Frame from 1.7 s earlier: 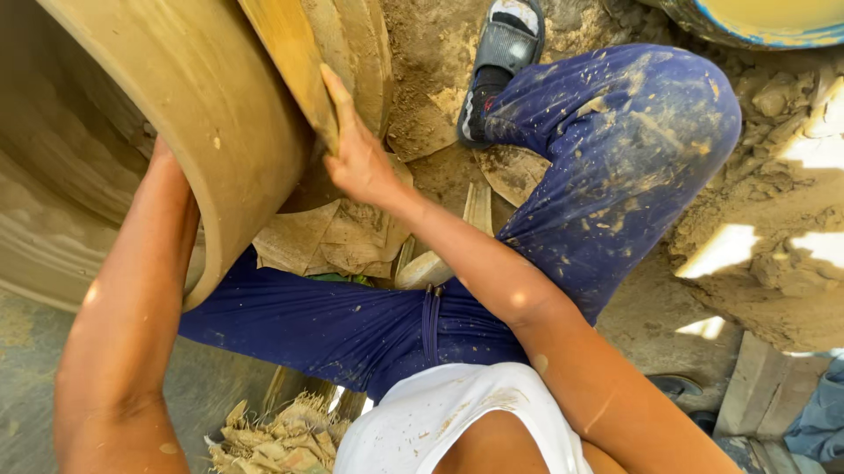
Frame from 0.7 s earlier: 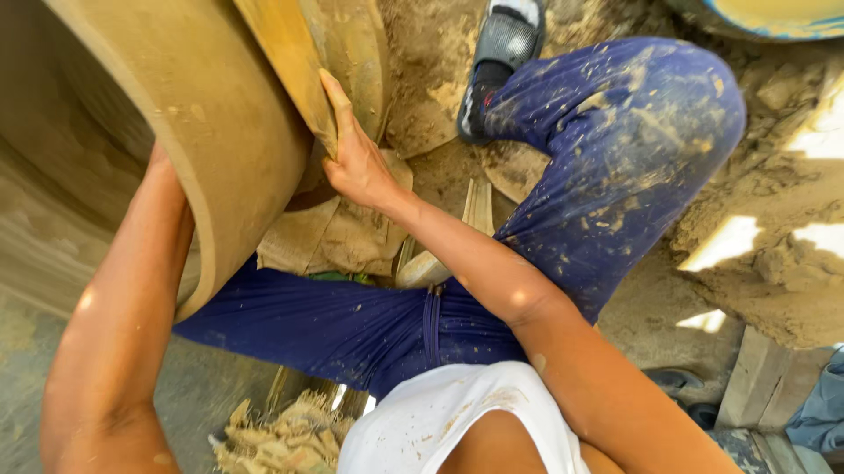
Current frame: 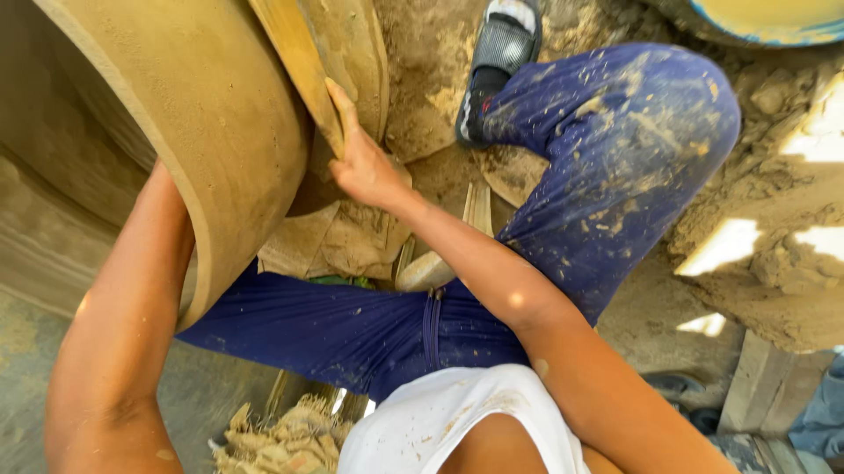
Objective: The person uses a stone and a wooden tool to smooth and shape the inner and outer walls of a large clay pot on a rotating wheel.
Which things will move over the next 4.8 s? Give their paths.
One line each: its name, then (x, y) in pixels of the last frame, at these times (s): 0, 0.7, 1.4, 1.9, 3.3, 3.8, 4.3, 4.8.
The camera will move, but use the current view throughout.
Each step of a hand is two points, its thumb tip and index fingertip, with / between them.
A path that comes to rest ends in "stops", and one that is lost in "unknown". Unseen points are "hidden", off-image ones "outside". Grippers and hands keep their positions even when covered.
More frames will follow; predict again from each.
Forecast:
wooden paddle: (298, 58) (295, 70) (321, 68) (269, 59) (296, 60) (347, 69) (381, 60) (259, 49)
large clay pot: (139, 129) (147, 142) (139, 139) (128, 124) (150, 106) (163, 127) (195, 116) (138, 113)
left hand: (212, 67)/(245, 63) (186, 71)/(221, 66) (191, 78)/(226, 72) (179, 66)/(215, 60) (187, 56)/(222, 49) (198, 45)/(239, 45) (217, 13)/(264, 13) (111, 49)/(178, 38)
right hand: (344, 163)/(339, 88) (340, 167)/(323, 74) (333, 134)/(336, 56) (331, 156)/(310, 60) (340, 161)/(339, 74) (351, 138)/(362, 53) (368, 116)/(400, 32) (283, 91)/(280, 20)

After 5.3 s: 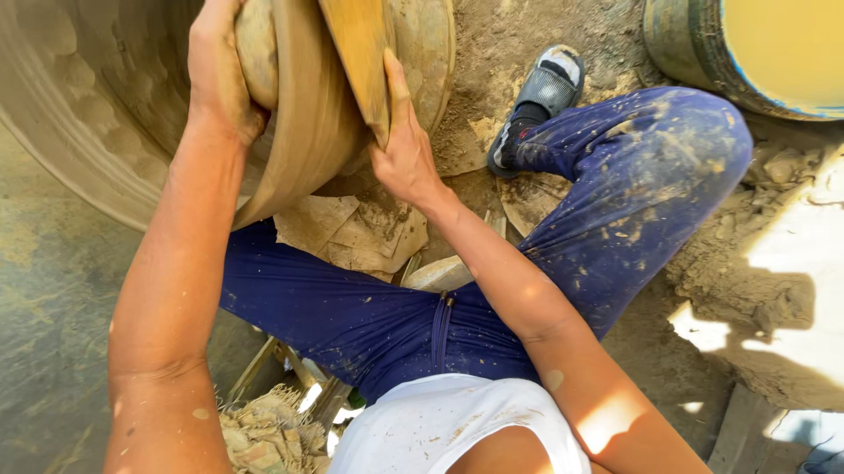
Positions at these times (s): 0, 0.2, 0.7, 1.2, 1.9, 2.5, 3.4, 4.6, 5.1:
wooden paddle: (359, 53) (433, 41) (361, 50) (337, 37) (332, 30) (317, 37) (312, 27) (401, 43) (335, 47)
round smoothing stone: (259, 53) (228, 34) (242, 45) (239, 35) (222, 23) (229, 36) (226, 34) (233, 36) (249, 49)
large clay pot: (171, 72) (152, 61) (148, 80) (143, 55) (132, 62) (127, 66) (128, 57) (166, 84) (155, 74)
right hand: (385, 135)/(398, 57) (389, 121)/(444, 46) (371, 149)/(387, 58) (369, 141)/(378, 53) (367, 145)/(369, 42) (355, 141)/(361, 53) (366, 135)/(382, 45) (379, 120)/(399, 54) (371, 143)/(375, 56)

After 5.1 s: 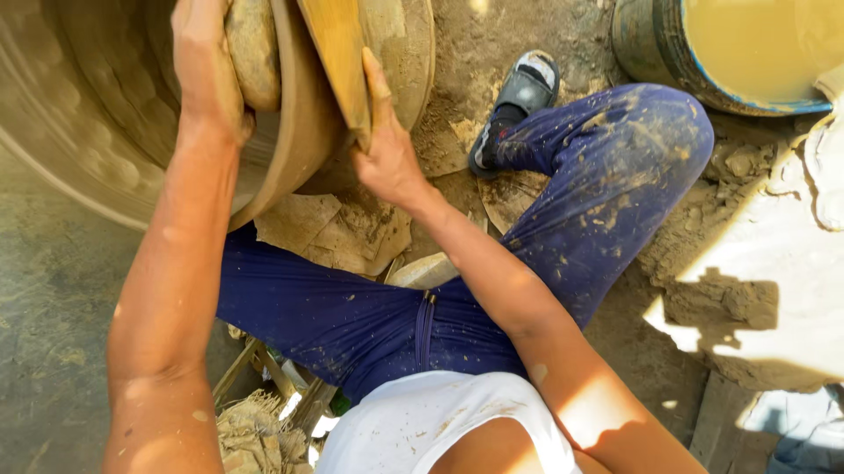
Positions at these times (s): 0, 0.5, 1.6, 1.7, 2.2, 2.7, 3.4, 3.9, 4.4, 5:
wooden paddle: (338, 55) (436, 53) (328, 31) (366, 35) (434, 41) (346, 38) (369, 49) (340, 27) (395, 45) (403, 46)
round smoothing stone: (255, 53) (230, 31) (240, 24) (254, 22) (248, 29) (255, 29) (251, 30) (259, 47) (248, 26) (270, 20)
large clay pot: (161, 72) (164, 56) (136, 27) (151, 35) (160, 30) (161, 46) (173, 54) (154, 41) (171, 48) (192, 42)
left hand: outside outside outside outside outside outside outside outside outside/(238, 1) outside/(276, 11)
right hand: (369, 150)/(377, 66) (369, 130)/(389, 79) (366, 124)/(417, 43) (372, 118)/(410, 35) (367, 127)/(390, 49) (365, 129)/(386, 40) (376, 130)/(398, 42) (376, 130)/(402, 38) (383, 123)/(422, 40) (386, 112)/(425, 25)

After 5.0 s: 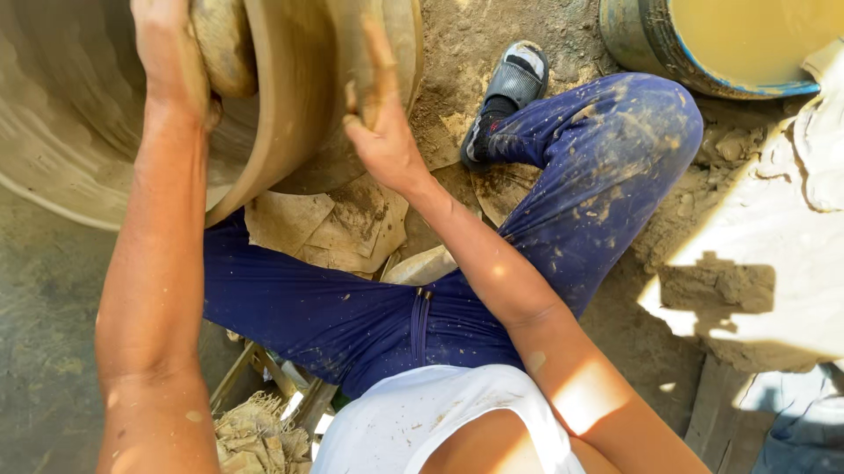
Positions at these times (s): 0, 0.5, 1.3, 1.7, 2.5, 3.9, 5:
wooden paddle: (361, 53) (296, 51) (397, 26) (388, 73) (407, 85) (481, 27) (505, 132)
round smoothing stone: (224, 42) (219, 65) (206, 43) outside (164, 337) (400, 15) outside
large clay pot: (148, 72) (136, 81) (122, 91) (91, 67) (91, 67) (215, 71) (252, 66)
left hand: (208, 20)/(230, 32) outside/(213, 4) outside outside (111, 343)/(132, 312) outside outside
right hand: (353, 119)/(379, 30) (336, 142)/(338, 45) (385, 125)/(397, 75) (384, 151)/(398, 98) (398, 157)/(403, 95) (458, 118)/(477, 41) (476, 102)/(486, 64)

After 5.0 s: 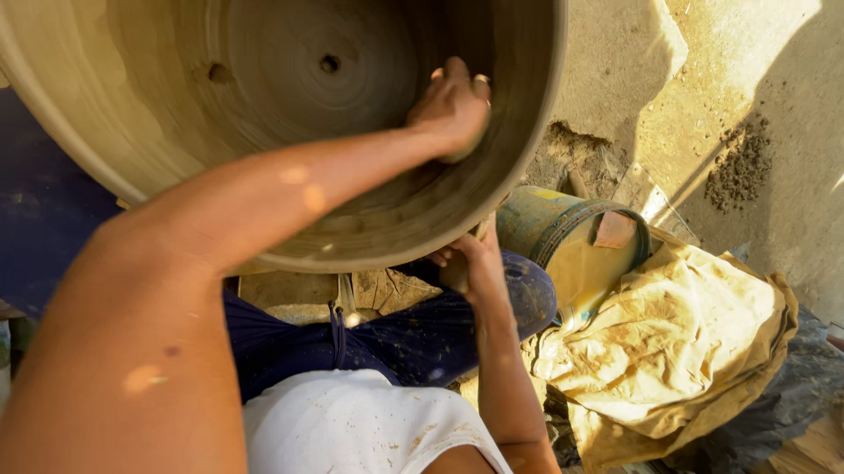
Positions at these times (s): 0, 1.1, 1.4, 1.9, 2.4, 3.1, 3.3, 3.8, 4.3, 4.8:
wooden paddle: (464, 257) (488, 220) (463, 252) (558, 139) (479, 238) (570, 126) (541, 169) (582, 118) (509, 196) (573, 121)
round smoothing stone: (468, 137) (463, 125) (476, 118) (460, 76) (494, 101) (486, 88) (471, 103) (461, 79) (475, 102) (447, 75)
left hand: (472, 68)/(451, 65) (466, 55)/(446, 54) (475, 50)/(457, 51) (484, 44)/(464, 45) (487, 47)/(469, 44) (490, 46)/(464, 42) (478, 45)/(456, 46) (473, 40)/(453, 44) (473, 39)/(456, 41) (441, 9)/(431, 26)
right hand: (460, 229)/(467, 203) (466, 239)/(483, 197) (477, 213)/(476, 187) (508, 218)/(505, 200) (484, 208)/(498, 176) (489, 202)/(503, 175) (502, 219)/(516, 180) (497, 197)/(503, 179) (481, 218)/(492, 178) (510, 210)/(529, 167)

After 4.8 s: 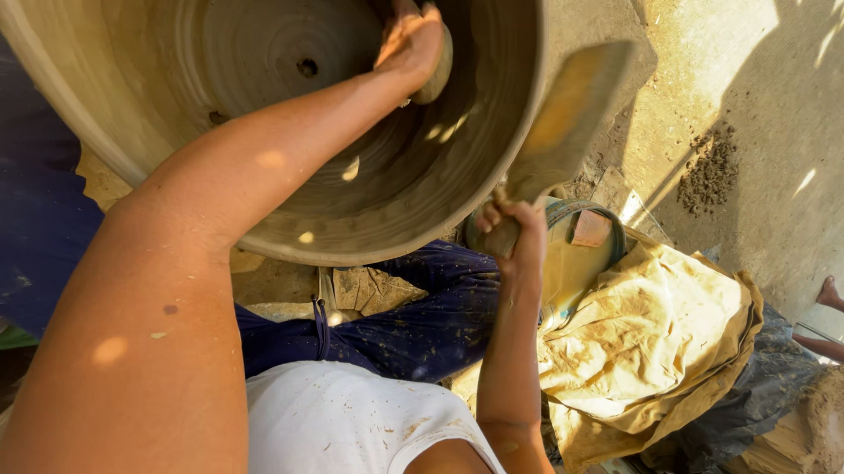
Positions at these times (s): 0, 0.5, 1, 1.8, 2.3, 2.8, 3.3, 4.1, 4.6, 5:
wooden paddle: (561, 121) (458, 236) (516, 161) (562, 101) (463, 222) (498, 184) (564, 98) (480, 213) (503, 171) (504, 166)
round smoothing stone: (437, 68) (468, 91) (453, 80) (444, 58) (468, 70) (459, 81) (441, 45) hidden hidden hidden
large clay pot: (274, 68) (277, 56) (278, 57) (289, 57) (276, 48) (276, 45) (276, 50) (274, 38) (274, 33) (267, 43)
left hand: (434, 2)/(422, 18) (458, 26)/(450, 40) (456, 24)/(448, 41) (450, 8)/(429, 14) outside/(445, 9) (463, 5)/outside outside unknown
right hand: (497, 206)/(516, 164) (471, 197)/(480, 175) (483, 208)/(502, 163) (504, 190)/(498, 173) (475, 185)/(487, 149) (471, 202)/(480, 156) (496, 180)/(501, 158) (489, 170)/(494, 158) (485, 188)/(484, 160) (482, 187)/(486, 146)

